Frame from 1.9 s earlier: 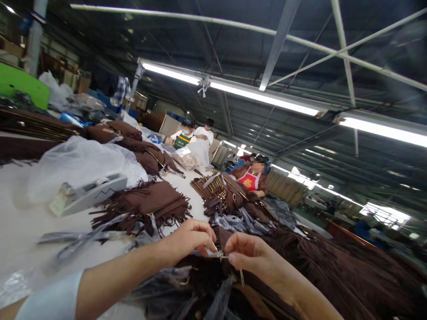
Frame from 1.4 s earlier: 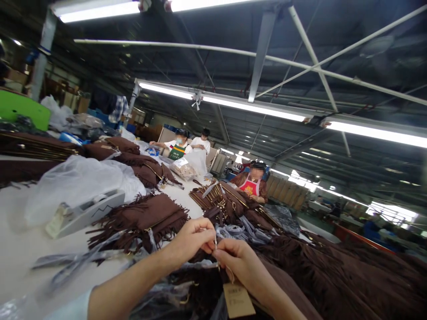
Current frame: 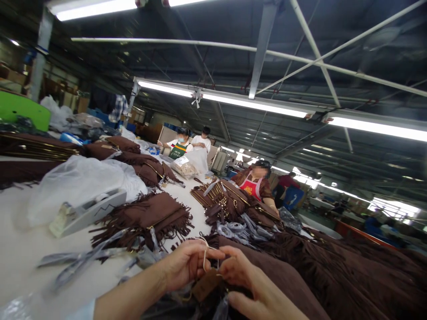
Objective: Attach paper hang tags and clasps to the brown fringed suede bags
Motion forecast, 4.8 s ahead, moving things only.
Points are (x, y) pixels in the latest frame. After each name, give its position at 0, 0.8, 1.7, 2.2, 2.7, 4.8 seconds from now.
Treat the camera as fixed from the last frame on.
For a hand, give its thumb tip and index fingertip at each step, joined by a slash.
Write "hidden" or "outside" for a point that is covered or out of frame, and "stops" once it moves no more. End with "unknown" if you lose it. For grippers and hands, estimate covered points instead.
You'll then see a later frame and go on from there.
kraft paper hang tag: (207, 284) (219, 259) hidden hidden hidden hidden
brown fringed suede bag: (277, 277) (277, 277) hidden hidden (248, 271) hidden
right hand: (233, 299)/(215, 259) (228, 255)/(231, 270) unknown

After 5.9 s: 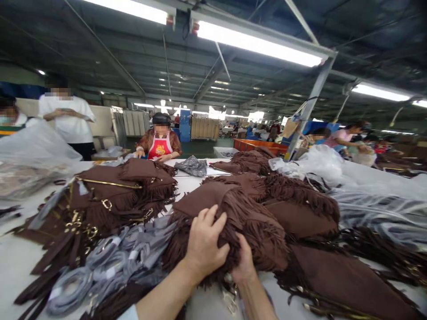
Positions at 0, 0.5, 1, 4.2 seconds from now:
stack of brown fringed bags: (227, 222) (305, 232) (296, 246) (296, 246)
brown fringed bag with gold zipper: hidden (195, 231) (196, 230) (271, 242)
left hand: (223, 244)/(225, 214) (340, 318)/(329, 279) (187, 234)/(183, 232) (140, 284)/(148, 253)

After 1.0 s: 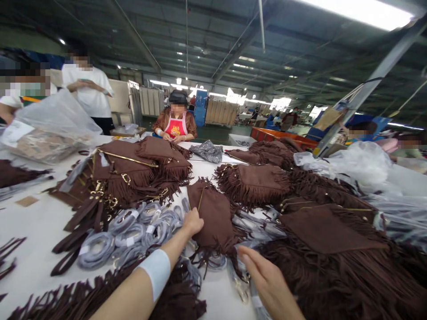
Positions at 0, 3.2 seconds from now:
brown fringed bag with gold zipper: (212, 215) (303, 245)
left hand: (202, 218)/(198, 215) (156, 255)/(164, 229)
right hand: (248, 254)/(241, 248) (229, 318)/(211, 266)

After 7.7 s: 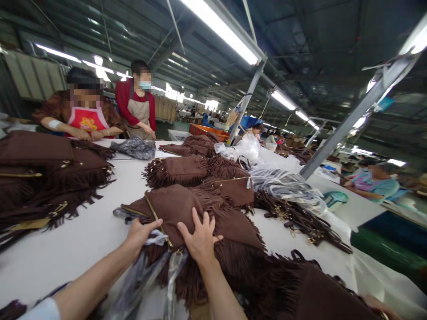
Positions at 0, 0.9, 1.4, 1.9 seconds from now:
brown fringed bag with gold zipper: (181, 213) (158, 210) stops
right hand: (179, 225)/(193, 209) outside outside outside

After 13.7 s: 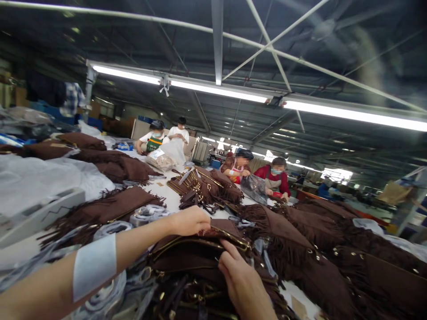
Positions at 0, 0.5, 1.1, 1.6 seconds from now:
brown fringed bag with red lining: (217, 233) (234, 253) (216, 254) (210, 250)
left hand: (208, 227)/(202, 235) (220, 237)/(223, 236) (195, 233)/(199, 228) (188, 240)/(194, 240)

